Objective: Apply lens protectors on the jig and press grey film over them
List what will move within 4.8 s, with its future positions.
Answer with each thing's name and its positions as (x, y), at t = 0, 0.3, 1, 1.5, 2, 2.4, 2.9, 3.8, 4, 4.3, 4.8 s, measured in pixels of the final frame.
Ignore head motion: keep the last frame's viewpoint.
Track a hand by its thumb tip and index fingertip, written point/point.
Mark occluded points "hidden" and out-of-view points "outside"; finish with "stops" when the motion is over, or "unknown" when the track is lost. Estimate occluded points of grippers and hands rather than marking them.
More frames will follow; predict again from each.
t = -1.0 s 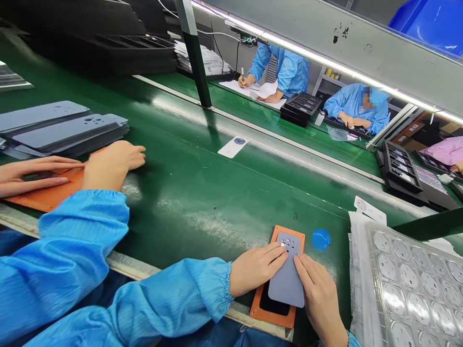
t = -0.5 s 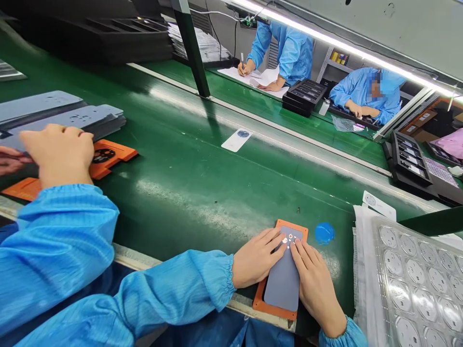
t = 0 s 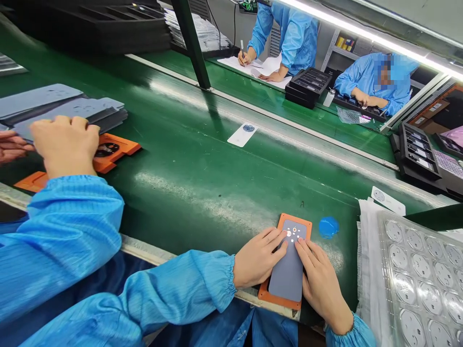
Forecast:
phone back cover, white outside and grey inside: (289, 261) (289, 264) (332, 269) (331, 269) (343, 263) (307, 273) (302, 221) (374, 184) stops
phone back cover, white outside and grey inside: (242, 135) (242, 135) (242, 135) (242, 135) (242, 135) (242, 135) (242, 135) (276, 142) (282, 143) (288, 142) (299, 140)
left hand: (277, 259)/(289, 244) (277, 263)/(289, 252) (322, 277)/(323, 280) (315, 270)/(321, 278) (309, 259)/(302, 262) (302, 264)/(299, 264) (289, 245)/(289, 231) (277, 147)/(269, 138) (275, 154)/(266, 139) unknown
right hand: (309, 267)/(294, 244) (308, 266)/(295, 247) (327, 261)/(323, 261) (326, 265)/(329, 261) (318, 262)/(318, 254) (308, 271)/(308, 264) (304, 237)/(307, 236) (410, 307)/(406, 289) outside outside unknown

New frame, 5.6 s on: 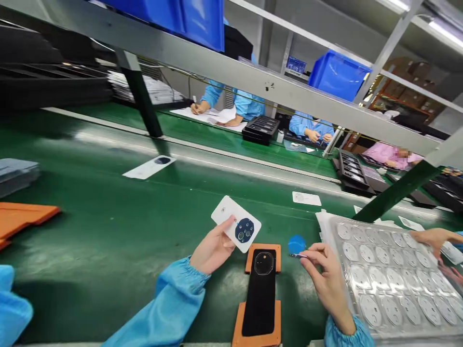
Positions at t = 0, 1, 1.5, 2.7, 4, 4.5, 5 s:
phone back cover, white outside and grey inside: (236, 224) (218, 226) (242, 234) (243, 227) (264, 278) (259, 287) (264, 288)
round white lens protector: (297, 255) (260, 262) (260, 262) (260, 262) hidden hidden hidden
round blue peel-off film: hidden hidden (267, 236) (289, 241) (296, 244) stops
left hand: (237, 220)/(237, 215) (244, 228)/(242, 225) (257, 238)/(265, 236) (251, 232)/(254, 227) (252, 278)/(261, 269) (250, 292)/(263, 271) (249, 306)/(264, 277)
right hand: (305, 259)/(300, 256) (264, 262)/(261, 260) (266, 243)/(263, 243) (294, 241)/(294, 245) (278, 281)/(268, 269) (272, 286)/(265, 265) (280, 300)/(267, 273)

